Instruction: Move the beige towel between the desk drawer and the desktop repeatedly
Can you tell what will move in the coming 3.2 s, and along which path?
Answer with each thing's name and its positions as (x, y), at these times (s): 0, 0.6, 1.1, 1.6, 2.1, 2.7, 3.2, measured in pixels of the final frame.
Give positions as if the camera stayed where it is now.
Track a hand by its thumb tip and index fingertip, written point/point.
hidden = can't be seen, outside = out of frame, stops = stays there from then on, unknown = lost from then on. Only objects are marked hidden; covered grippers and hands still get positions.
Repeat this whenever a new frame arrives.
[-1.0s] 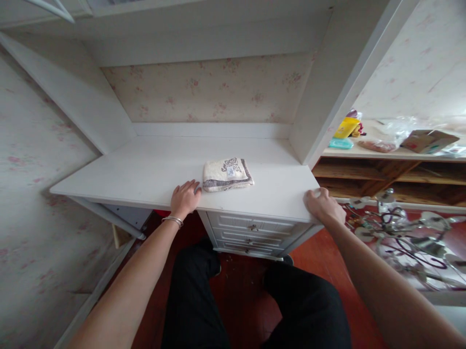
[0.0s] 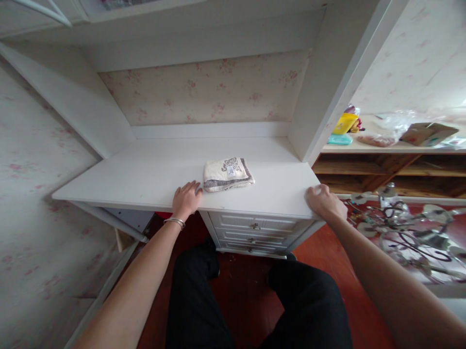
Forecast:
right hand: (310, 187)/(320, 189) (310, 187)/(320, 188) (315, 192)/(319, 192) (315, 190)/(322, 191) (316, 192)/(321, 193) (258, 230)/(255, 224) (251, 228)/(252, 230)

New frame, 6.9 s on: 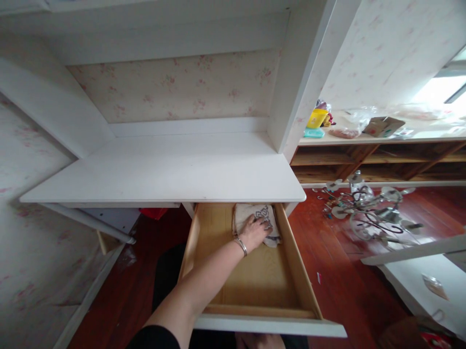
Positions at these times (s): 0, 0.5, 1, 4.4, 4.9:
beige patterned towel: (258, 222) (233, 222) (222, 240) (257, 224) (270, 222)
left hand: (264, 233)/(271, 231) (226, 231)/(244, 224) (215, 252)/(227, 247) (262, 230)/(264, 225) (277, 210)/(276, 206)

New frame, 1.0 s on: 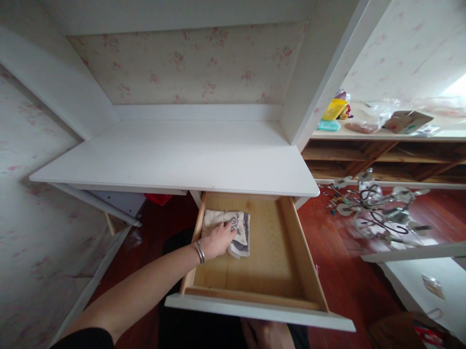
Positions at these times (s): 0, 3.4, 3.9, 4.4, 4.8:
beige patterned towel: (229, 230) (265, 216) (279, 215) (286, 249) (268, 284)
left hand: (222, 241)/(233, 237) (270, 223)/(272, 218) (287, 204)/(286, 200) (291, 257)/(297, 259) (251, 282)/(253, 286)

